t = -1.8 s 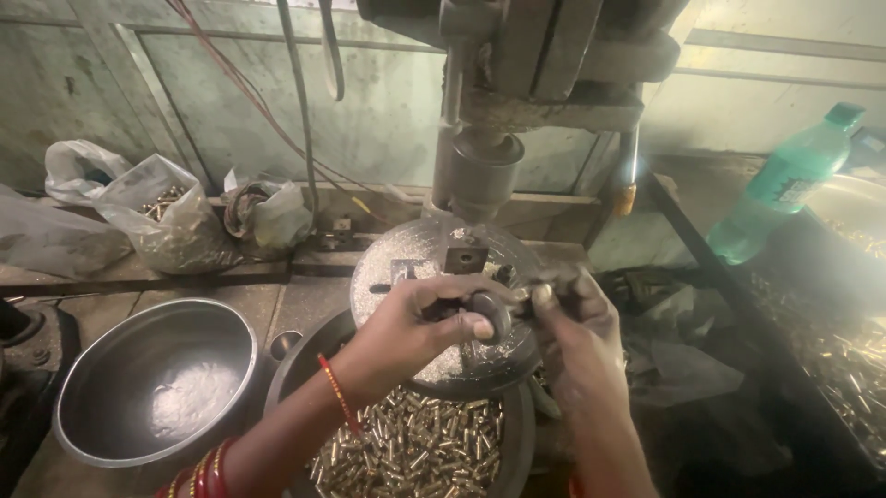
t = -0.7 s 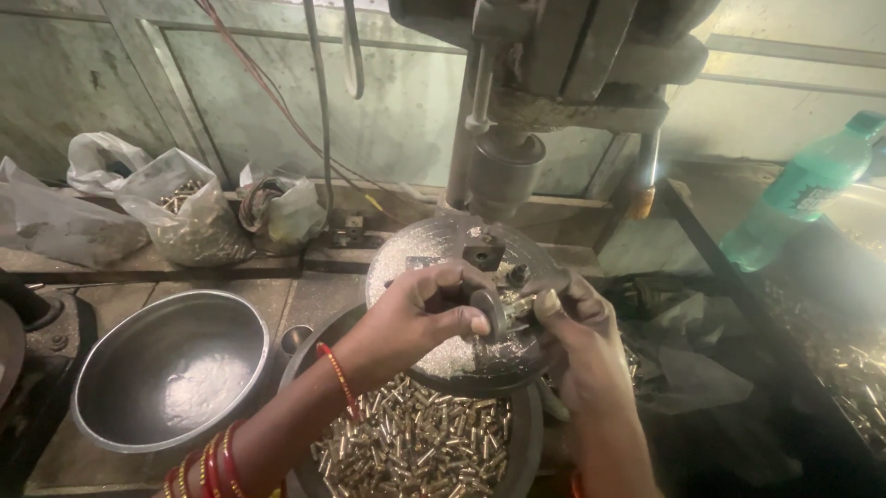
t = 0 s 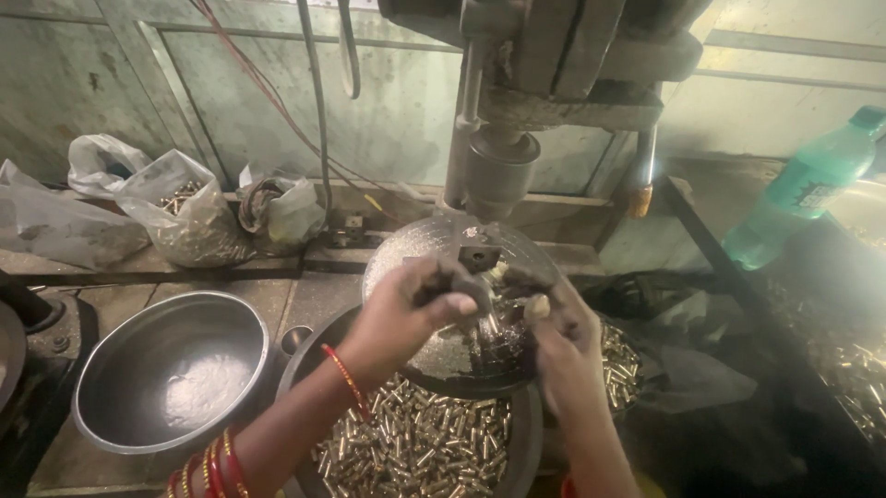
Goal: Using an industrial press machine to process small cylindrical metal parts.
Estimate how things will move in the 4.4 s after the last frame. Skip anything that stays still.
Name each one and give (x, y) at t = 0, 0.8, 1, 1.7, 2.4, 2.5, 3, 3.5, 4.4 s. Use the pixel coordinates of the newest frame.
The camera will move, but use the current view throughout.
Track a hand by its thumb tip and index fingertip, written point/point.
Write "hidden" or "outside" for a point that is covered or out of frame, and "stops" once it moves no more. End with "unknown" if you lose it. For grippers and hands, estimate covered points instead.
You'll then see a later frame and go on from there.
round steel holder jig: (468, 295) (473, 276) (479, 287) (479, 278) (453, 298) (449, 296) (468, 309) (452, 277) (478, 286)
small brass pin: (498, 287) (475, 259) (481, 268) hidden hidden hidden hidden hidden hidden
small brass pin: hidden hidden hidden hidden hidden hidden (504, 303) (496, 291) (481, 269)
left hand: (469, 305)/(469, 290) (472, 278)/(446, 207) (476, 291)/(450, 222) (481, 287)/(490, 257) (457, 308)/(457, 278) (455, 306)/(464, 279) (468, 316)/(486, 289) (454, 289)/(461, 262) (478, 287)/(453, 216)
right hand: (527, 296)/(507, 280) (605, 159)/(657, 105) (615, 119)/(620, 99) (576, 343)/(573, 337) (577, 340)/(577, 324) (586, 325)/(585, 311) (515, 306)/(521, 286) (511, 296)/(519, 266) (613, 113)/(626, 92)

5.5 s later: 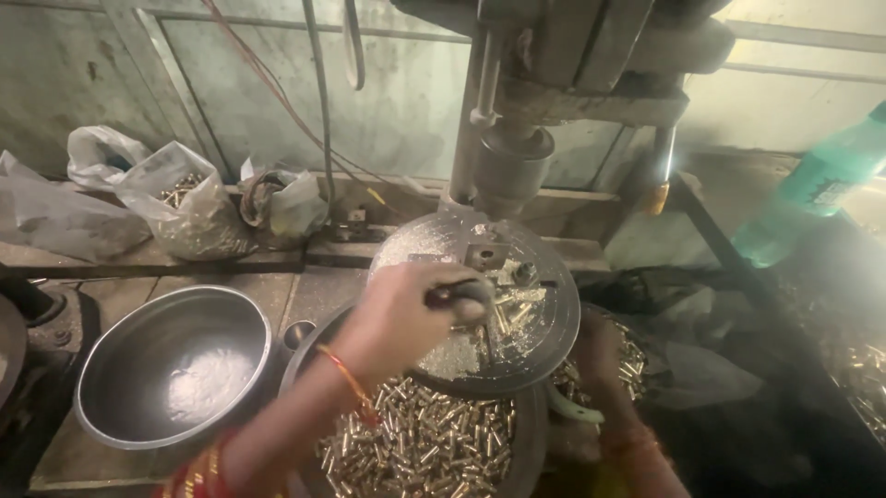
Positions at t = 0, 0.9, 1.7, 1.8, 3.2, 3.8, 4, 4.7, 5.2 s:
round steel holder jig: (468, 296) (467, 277) (481, 278) (483, 279) (487, 297) (476, 283) (485, 277) (481, 269) (494, 276)
small brass pin: hidden hidden hidden hidden (521, 295) (508, 279) (504, 273) (487, 252) hidden
left hand: (481, 309)/(493, 295) (459, 287)/(459, 253) (477, 277)/(459, 207) (472, 280)/(462, 214) (485, 298)/(506, 273) (471, 286)/(478, 268) (478, 278)/(443, 224) (490, 278)/(455, 204) (496, 285)/(502, 255)
right hand: (561, 332)/(561, 315) (523, 293)/(519, 272) (622, 115)/(629, 97) (632, 112)/(637, 102) (541, 299)/(539, 281) (531, 292)/(528, 270) (527, 294)/(523, 274) (617, 103)/(627, 91) (563, 313)/(562, 306)

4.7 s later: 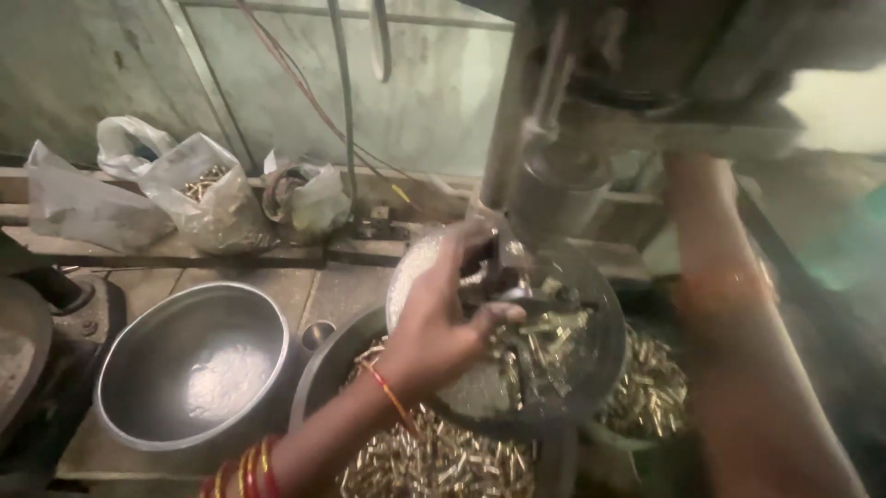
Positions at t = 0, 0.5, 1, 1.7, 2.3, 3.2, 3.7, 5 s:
round steel holder jig: (512, 302) (527, 313) (514, 334) (529, 333) (529, 315) (521, 308) (514, 306) (529, 339)
small brass pin: hidden hidden hidden (567, 336) (551, 318) (528, 289) hidden hidden
left hand: (522, 311)/(486, 225) (529, 322)/(538, 288) (526, 353)/(539, 318) (523, 331)/(544, 338) (512, 326)/(513, 301) (499, 308)/(492, 242) (498, 314)/(517, 277) (530, 346)/(549, 317)
right hand: (672, 107)/(685, 93) (594, 334)/(594, 326) (590, 340)/(599, 335) (580, 349)/(587, 331) (567, 343)/(569, 318) (691, 112)/(700, 95) (633, 253)/(644, 234) (624, 344)/(625, 322)

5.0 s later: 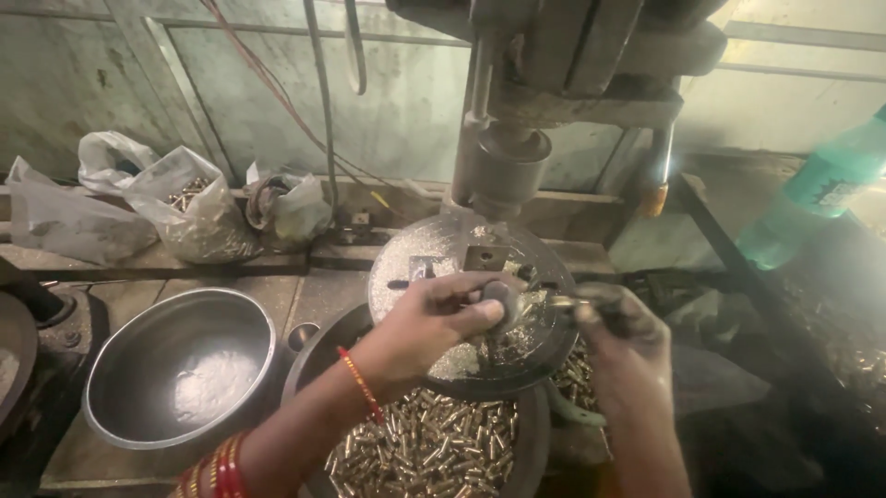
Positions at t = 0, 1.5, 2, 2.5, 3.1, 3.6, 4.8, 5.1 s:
round steel holder jig: (498, 304) (486, 285) (483, 274) (489, 281) (489, 296) (492, 306) (488, 279) (485, 266)
press feed lever with orange tip: (660, 174) (660, 174) (660, 174) (660, 174) (660, 174) (660, 174) (642, 141) (639, 136)
small brass pin: (565, 302) (492, 268) hidden hidden hidden hidden hidden hidden
small brass pin: hidden hidden hidden hidden (572, 294) (523, 298) (490, 263) hidden
left hand: (499, 309)/(516, 286) (476, 289)/(460, 219) (462, 273)/(473, 234) (482, 288)/(499, 271) (486, 299)/(502, 276) (488, 310)/(508, 286) (482, 285)/(459, 213) (473, 262)/(445, 206)
right hand: (583, 308)/(583, 290) (627, 113)/(636, 91) (606, 189)/(637, 177) (570, 347)/(572, 340) (591, 303)/(600, 286) (533, 293)/(528, 272) (617, 85)/(630, 75) (615, 153)/(635, 130)

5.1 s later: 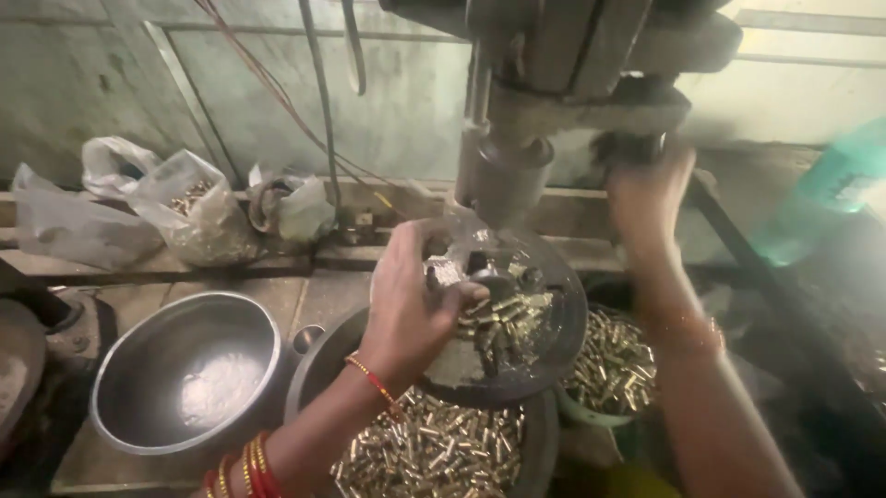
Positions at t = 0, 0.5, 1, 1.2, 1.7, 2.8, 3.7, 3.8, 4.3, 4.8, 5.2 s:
round steel holder jig: (489, 288) (496, 286) (468, 302) (478, 309) (470, 292) (488, 290) (493, 287) (494, 287) (486, 294) (445, 299) (450, 304)
press feed lever with orange tip: (653, 145) (666, 174) stops
small brass pin: hidden hidden (595, 302) (519, 302) hidden hidden hidden hidden hidden hidden hidden
left hand: (476, 283)/(446, 225) (480, 301)/(500, 264) (470, 314)/(481, 289) (475, 316)/(497, 288) (451, 300)/(470, 267) (457, 284)/(444, 234) (484, 300)/(501, 269) (485, 302)/(500, 268) (502, 305)/(505, 283) (461, 312)/(447, 275) (459, 318)/(446, 283)
right hand: (625, 158)/(647, 134) (586, 361)/(587, 354) (604, 314)/(600, 294) (537, 312)/(543, 295) (538, 299)/(532, 281) (611, 89)/(621, 80) (600, 373)/(596, 359) (600, 378)/(596, 362) (585, 366)/(580, 360) (571, 368)/(570, 347) (578, 365)/(579, 351)

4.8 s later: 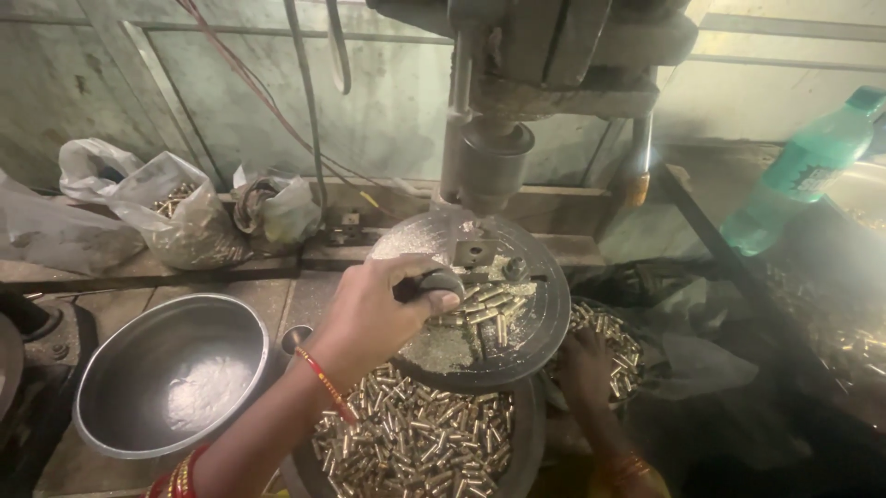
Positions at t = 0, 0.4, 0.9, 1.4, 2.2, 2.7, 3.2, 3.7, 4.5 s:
round steel holder jig: (439, 289) (443, 294) (484, 301) (483, 297) (480, 279) (473, 275) (469, 276) (482, 275) (471, 296)
small brass pin: hidden hidden (565, 293) (530, 301) hidden hidden hidden hidden hidden
left hand: (454, 301)/(440, 266) (453, 307)/(439, 275) (489, 309)/(500, 281) (476, 291)/(496, 288) (458, 283)/(461, 260) (475, 274)/(444, 209) (464, 275)/(443, 238) (473, 290)/(487, 257) (469, 298)/(488, 275)
right hand: (560, 358)/(558, 339) (566, 356)/(566, 342) (583, 300)/(588, 285) (533, 309)/(541, 295) (527, 305)/(518, 283) (611, 110)/(648, 67) (596, 143)/(591, 164) (551, 343)/(552, 341) (525, 289)/(531, 268)

